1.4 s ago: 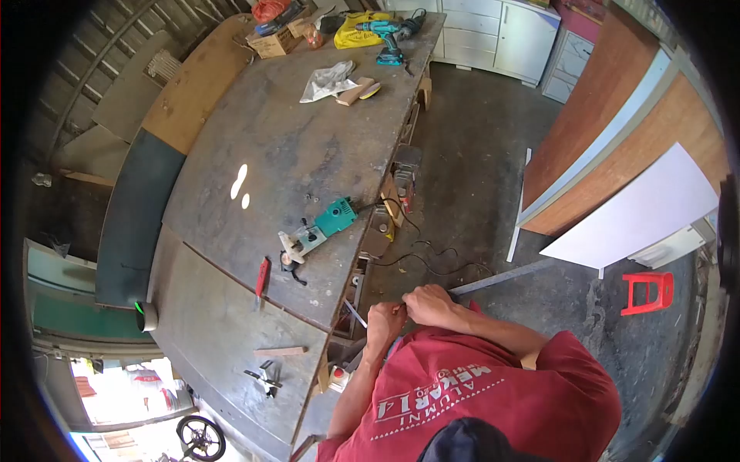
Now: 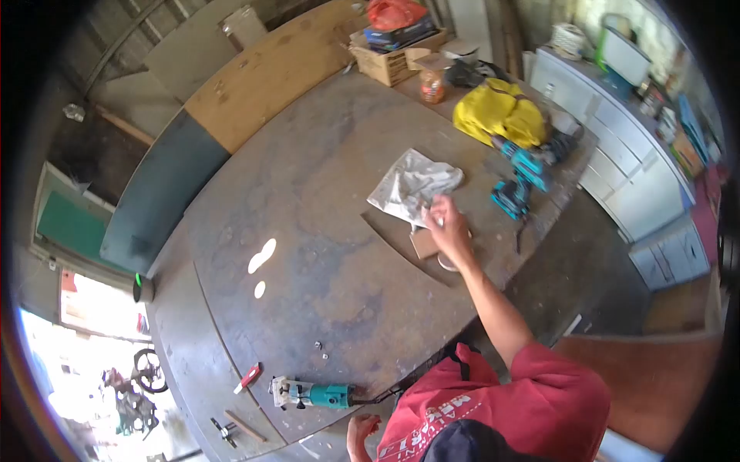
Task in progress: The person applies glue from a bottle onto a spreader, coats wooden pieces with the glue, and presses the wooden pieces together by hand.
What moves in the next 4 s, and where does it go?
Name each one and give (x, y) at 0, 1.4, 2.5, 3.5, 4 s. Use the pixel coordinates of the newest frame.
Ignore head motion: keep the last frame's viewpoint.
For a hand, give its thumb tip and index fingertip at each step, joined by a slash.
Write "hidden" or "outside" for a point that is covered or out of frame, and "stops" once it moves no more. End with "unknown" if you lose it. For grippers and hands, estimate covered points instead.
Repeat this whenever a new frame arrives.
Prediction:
orange plastic glue bottle: (432, 88) (322, 222) (248, 434) (244, 410) (244, 410)
flat square glue spreader: (432, 61) (329, 194) (218, 426) (224, 404) (224, 404)
thin grey edging strip: hidden hidden outside (236, 433) (225, 445)
left hand: (377, 418)/(379, 423) (450, 442)/(451, 441) outside (236, 435)/(234, 427) (222, 425)/(219, 416)
right hand: (423, 214)/(437, 197) (335, 197)/(333, 190) (231, 441)/(224, 432) (257, 445)/(258, 440) (261, 432)/(264, 428)

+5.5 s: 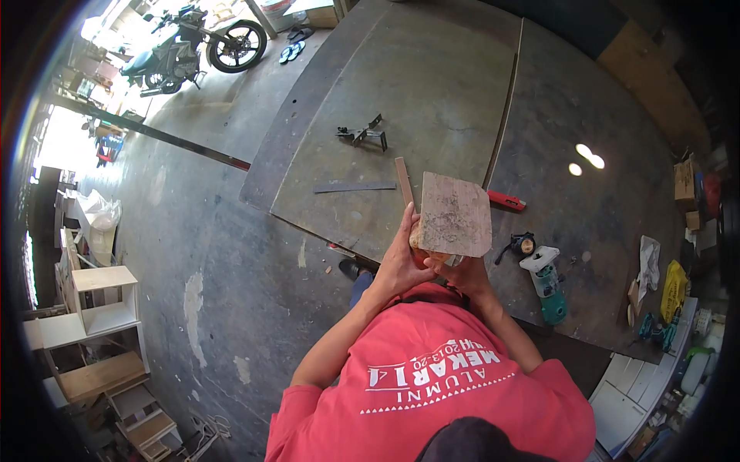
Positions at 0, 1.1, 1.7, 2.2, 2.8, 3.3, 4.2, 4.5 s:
orange plastic glue bottle: (425, 246) (425, 259) (427, 260) (426, 253) (415, 251) stops
flat square glue spreader: (454, 215) (443, 226) (445, 226) (441, 220) (430, 224) (431, 227) stops
left hand: (438, 266)/(411, 203) (431, 277)/(421, 228) (433, 277)/(424, 230) (434, 277)/(419, 226) (428, 267)/(414, 226) (422, 271)/(407, 226) (413, 270)/(405, 228) (415, 271)/(406, 227)
right hand: (426, 264)/(437, 228) (455, 241)/(459, 214) (456, 243)/(462, 213) (457, 234)/(458, 212) (450, 242)/(439, 218) (447, 244)/(442, 219) (442, 248)/(436, 218) (441, 244)/(434, 218)

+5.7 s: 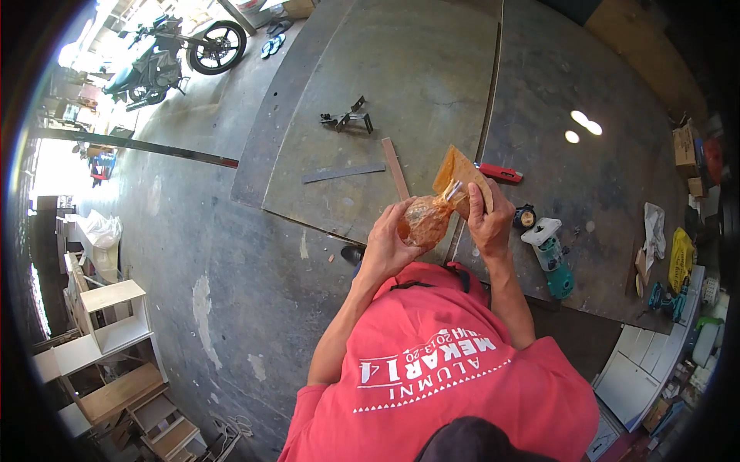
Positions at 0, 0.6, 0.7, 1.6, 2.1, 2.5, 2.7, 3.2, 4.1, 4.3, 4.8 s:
orange plastic glue bottle: (424, 222) (357, 216) (351, 218) (317, 206) (316, 201) (310, 206) (310, 205) (316, 201) (307, 193) stops
flat square glue spreader: (464, 181) (520, 168) (481, 185) (421, 206) (410, 213) (404, 213) (403, 213) (404, 210) (395, 198) (394, 196) (391, 194)
left hand: (430, 245)/(415, 200) (372, 238)/(349, 195) (364, 243)/(345, 196) (337, 229)/(327, 182) (333, 223)/(327, 173) (328, 225)/(319, 178) (331, 224)/(320, 177) (335, 221)/(325, 172) (326, 213)/(321, 172) stops
right hand: (472, 185)/(473, 175) (540, 161)/(536, 153) (493, 180)/(491, 163) (426, 206)/(416, 192) (417, 211)/(408, 202) (409, 212)/(398, 197) (409, 213)/(397, 197) (411, 211)/(400, 193) (403, 205)/(396, 202) (402, 206)/(394, 197) (399, 205)/(393, 195)

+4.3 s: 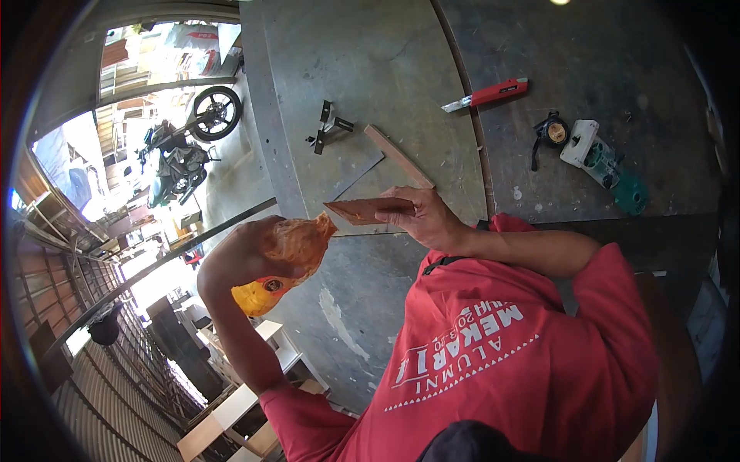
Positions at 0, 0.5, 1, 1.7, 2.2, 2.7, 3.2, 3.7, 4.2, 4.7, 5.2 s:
orange plastic glue bottle: (284, 262) (285, 260) (298, 249) (323, 235) (338, 227) stops
flat square glue spreader: (368, 210) (362, 212) (359, 203) (357, 204) (398, 126) (441, 121) (412, 199) (370, 252) (372, 260) (397, 222) (413, 201)
narrow wooden strip: (399, 156) (399, 156) (399, 156) (399, 156) (399, 156) (397, 164) (381, 215) (366, 239) (367, 226) (380, 234) (390, 220)
left hand: (299, 275)/(293, 230) (297, 275)/(292, 230) (312, 269)/(297, 219) (346, 244)/(306, 217) (380, 234)/(355, 238) (401, 189)/(392, 185) (373, 231)/(373, 223) (373, 244)/(360, 234) (369, 247)/(352, 238) (386, 235)/(376, 226) (388, 230)/(381, 220)
right hand: (379, 216)/(372, 208) (374, 219)/(366, 211) (373, 209)/(353, 197) (379, 206)/(350, 205) (413, 135)/(404, 112) (452, 135)/(449, 115) (419, 203)/(413, 194) (401, 247)/(363, 251) (404, 253)/(367, 261) (431, 221)/(395, 224) (441, 205)/(410, 202)

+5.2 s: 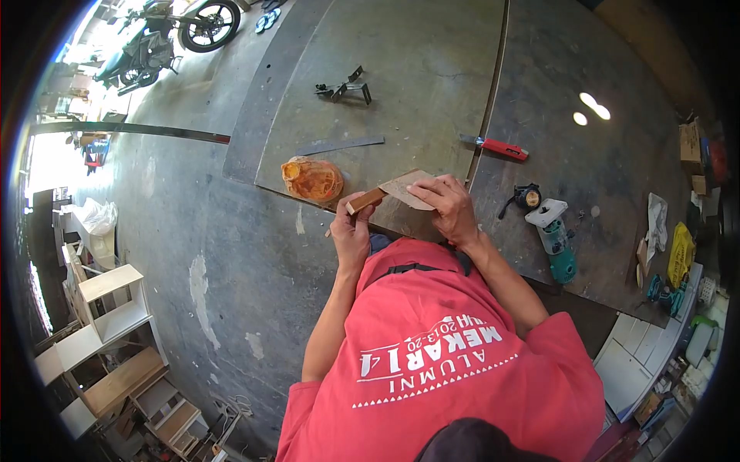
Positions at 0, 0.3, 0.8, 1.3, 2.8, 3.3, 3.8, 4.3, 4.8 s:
flat square glue spreader: (412, 189) (416, 193) (427, 190) (421, 175) (405, 186) (401, 212) (373, 208) (367, 234) (375, 212)
narrow wooden strip: (375, 198) (383, 191) (377, 194) (341, 200) (328, 207) (318, 200) (329, 194) (334, 176) (338, 174)
left hand: (370, 205)/(364, 193) (367, 205)/(361, 194) (359, 209)/(355, 199) (328, 226)/(317, 211) (311, 234)/(295, 220) (305, 227)/(289, 212) (321, 221)/(308, 204) (333, 210)/(312, 189) (333, 214)/(313, 194)
right hand: (433, 205)/(412, 187) (436, 207)/(416, 193) (443, 204)/(425, 190) (432, 194)/(415, 177) (417, 213)/(398, 193) (414, 237)/(393, 218) (387, 241)/(365, 215) (385, 262)/(359, 243) (392, 252)/(369, 228)

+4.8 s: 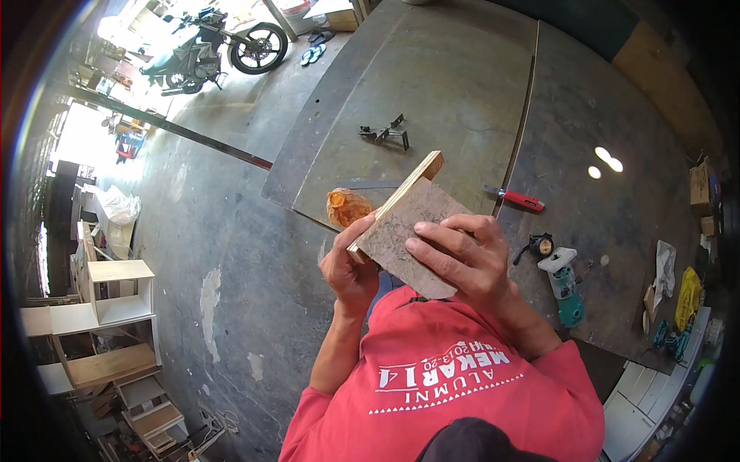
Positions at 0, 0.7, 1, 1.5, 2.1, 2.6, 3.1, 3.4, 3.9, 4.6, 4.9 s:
flat square glue spreader: (416, 236) (411, 247) (442, 266) (522, 212) (481, 218) (460, 216) (457, 218) (455, 234) (447, 237) (416, 244) (412, 247)
narrow wooden strip: (395, 199) (395, 200) (384, 200) (385, 204) (397, 212) (395, 226) (389, 223) (379, 216) (383, 210) (395, 215) (390, 216)
left hand: (377, 236)/(364, 217) (389, 235)/(366, 211) (358, 222)/(347, 205) (347, 226)/(342, 208) (368, 230)/(360, 213) (370, 242)/(360, 229) (362, 246)/(348, 228) (347, 238)/(335, 222) (348, 233)/(339, 214) (368, 240)/(365, 222) (365, 238)/(363, 221)
right hand: (425, 270)/(411, 246) (421, 274)/(408, 251) (450, 288)/(436, 269) (528, 229)/(533, 209) (497, 231)/(486, 209) (469, 240)/(458, 215) (463, 243)/(452, 218) (469, 252)/(453, 232) (456, 264)/(444, 239) (424, 275)/(410, 245) (421, 277)/(405, 249)

